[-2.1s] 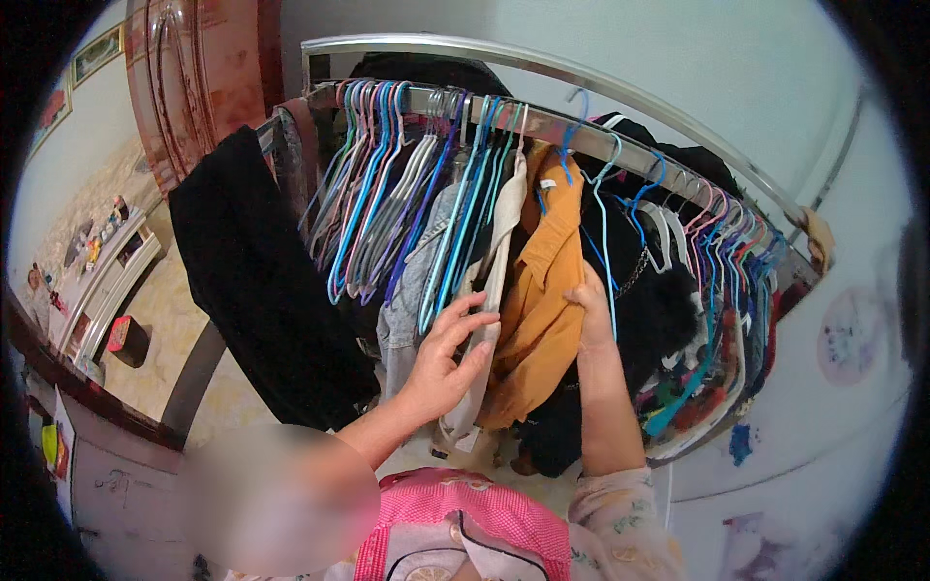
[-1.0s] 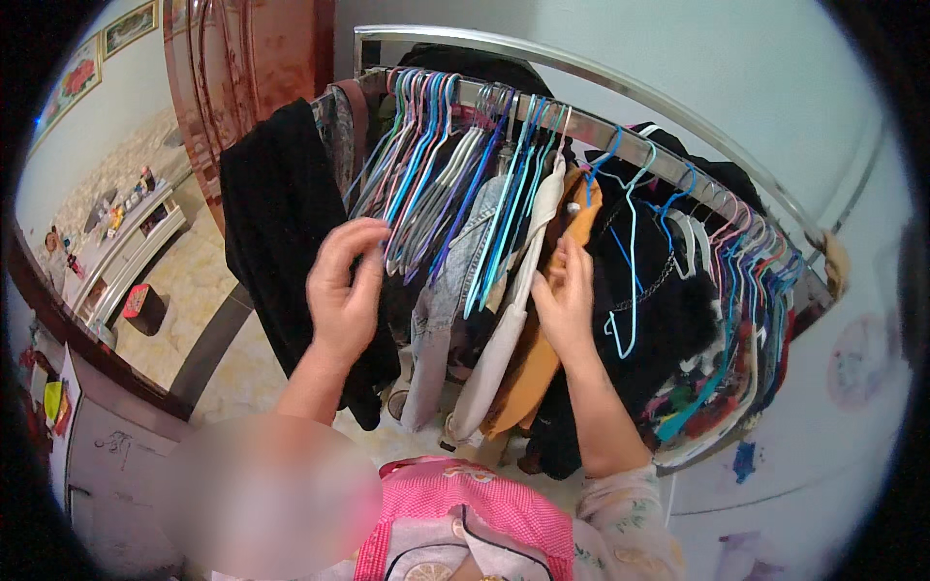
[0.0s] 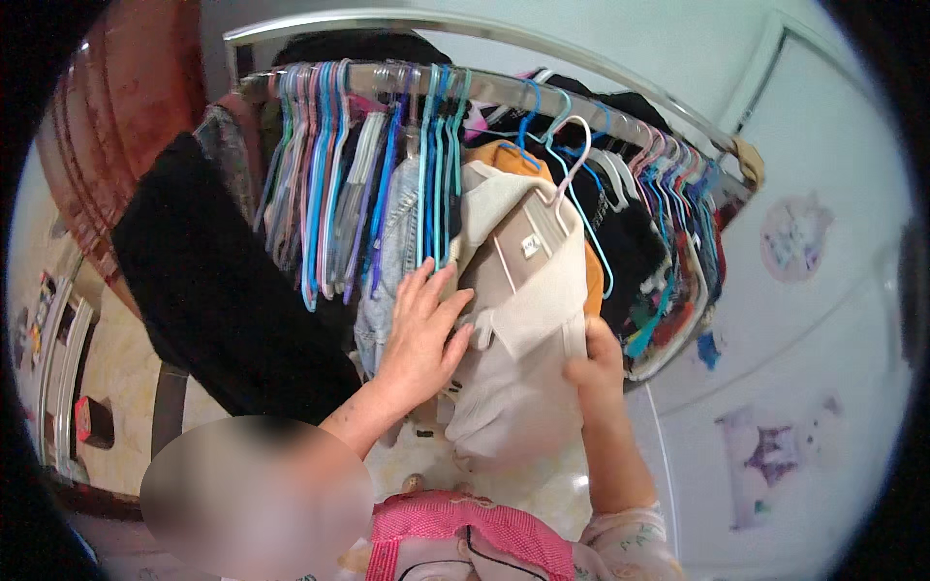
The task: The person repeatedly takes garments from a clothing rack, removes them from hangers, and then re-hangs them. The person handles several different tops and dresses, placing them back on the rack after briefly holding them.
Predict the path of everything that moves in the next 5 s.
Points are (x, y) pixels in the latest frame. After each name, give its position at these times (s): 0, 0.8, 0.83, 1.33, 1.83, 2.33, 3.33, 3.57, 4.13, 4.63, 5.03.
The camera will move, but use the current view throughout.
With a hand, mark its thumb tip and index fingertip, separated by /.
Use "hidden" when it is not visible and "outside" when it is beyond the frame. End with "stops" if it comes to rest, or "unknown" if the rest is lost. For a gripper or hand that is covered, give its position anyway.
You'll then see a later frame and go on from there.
cream collared jacket on pale pink hanger: (523, 327) outside outside hidden hidden hidden hidden hidden hidden hidden hidden
left hand: (466, 331)/(468, 298) outside outside unknown
right hand: (567, 365)/(556, 329) outside outside unknown

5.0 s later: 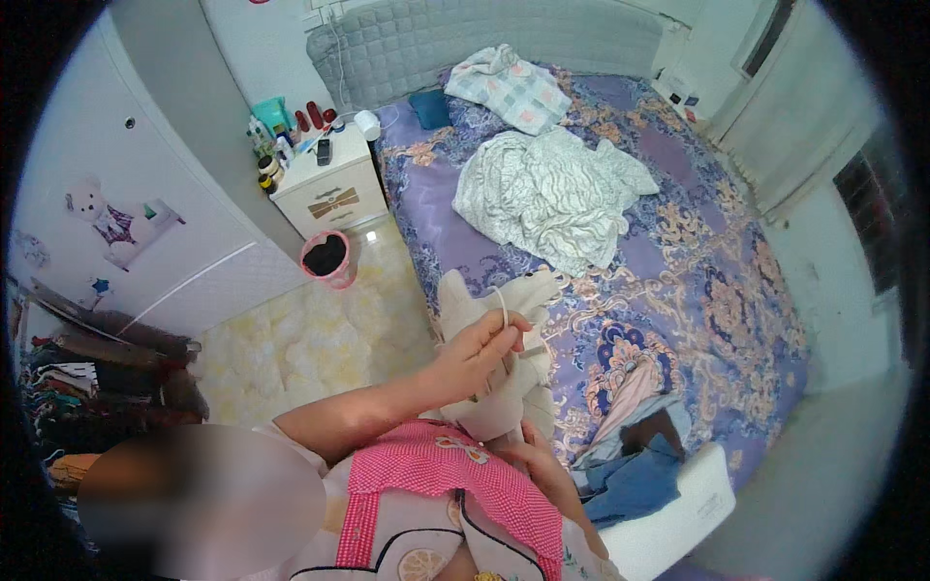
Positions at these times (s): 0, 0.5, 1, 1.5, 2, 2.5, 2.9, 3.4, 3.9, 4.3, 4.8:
cream collared jacket on pale pink hanger: (506, 375) (502, 366) (500, 364) (460, 354) (270, 363) (171, 449) (167, 487) (121, 474) (105, 471) (102, 486) (86, 492)
left hand: (506, 326)/(520, 335) (489, 331)/(500, 322) (483, 326)/(497, 328) (391, 335)/(411, 340) (218, 412)/(218, 398) (140, 459)/(126, 440) (129, 470)/(113, 466) (92, 450)/(84, 453) (77, 454)/(70, 458) (72, 473)/(67, 478) unknown
right hand: (502, 444)/(495, 410) (493, 432)/(495, 394) (483, 433)/(491, 396) (440, 445)/(449, 394) (331, 463)/(323, 411) (232, 468)/(227, 436) (190, 469)/(183, 454) (135, 449)/(136, 453) (113, 451)/(114, 457) (96, 469)/(94, 472) (76, 486)/(75, 486)

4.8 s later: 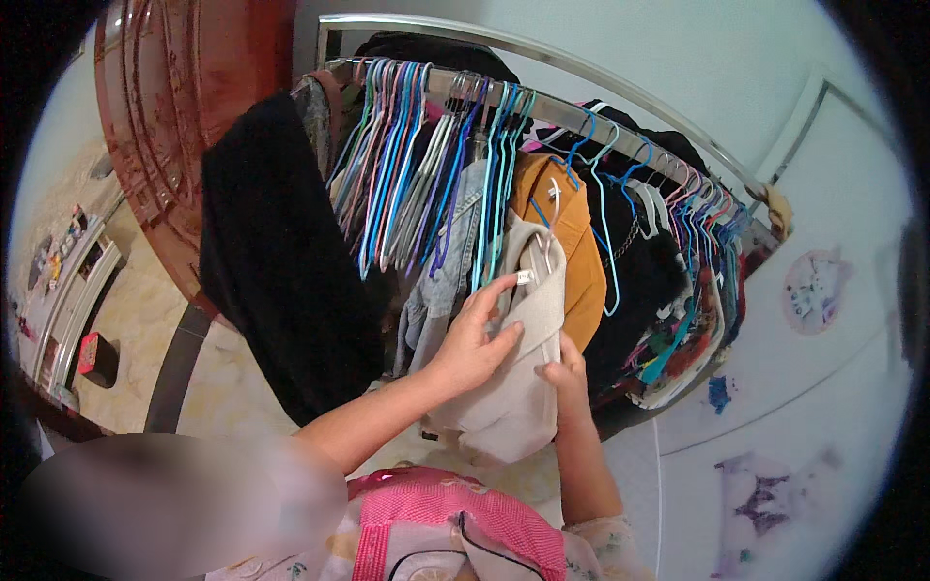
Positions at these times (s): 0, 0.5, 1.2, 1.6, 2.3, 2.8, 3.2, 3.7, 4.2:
cream collared jacket on pale pink hanger: (516, 356) (553, 295) (575, 277) (556, 283) (567, 297) stops
black and cream patterned cardigan on teal hanger: (465, 302) (465, 302) (465, 302) (465, 302) (491, 266) (536, 292) (512, 339) (541, 556) outside
left hand: (519, 330)/(517, 280) (502, 314)/(511, 291) (530, 320)/(539, 301) (512, 307)/(519, 291) (495, 305)/(500, 290) (500, 313)/(507, 298) (575, 372)/(590, 356) (646, 574)/outside unknown
right hand: (548, 368)/(539, 325) (621, 282)/(608, 241) (620, 240)/(595, 210) (608, 244)/(621, 224) (502, 207)/(504, 191) (574, 237)/(577, 217) (566, 411)/(571, 385) unknown

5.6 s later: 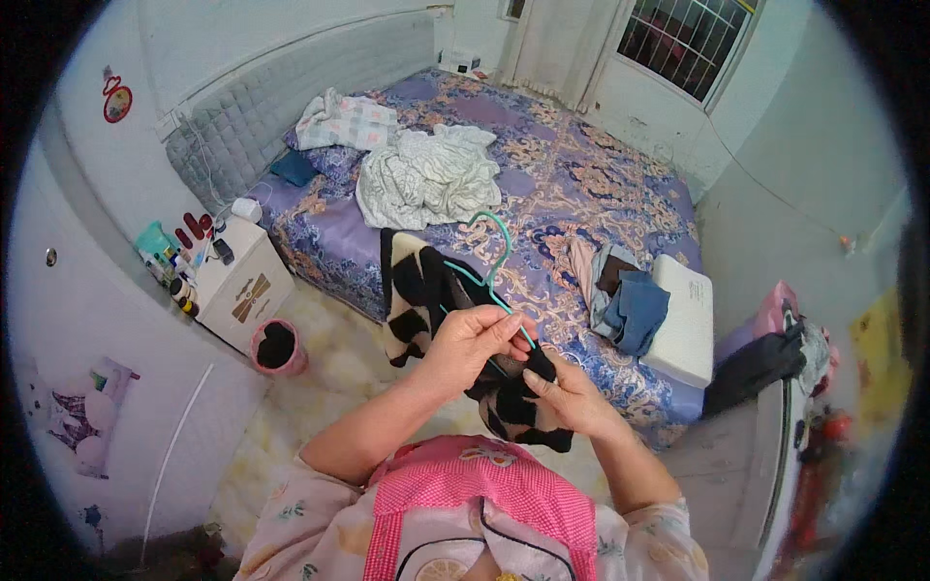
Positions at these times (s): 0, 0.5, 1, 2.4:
black and cream patterned cardigan on teal hanger: (465, 341) (529, 267) (568, 210) (556, 212)
left hand: (516, 317)/(531, 328) (538, 214)/(525, 195) (556, 157)/(547, 172) (562, 169)/(562, 181)
right hand: (525, 375)/(518, 367) (574, 287)/(569, 293) (611, 234)/(599, 218) (579, 265)/(562, 247)

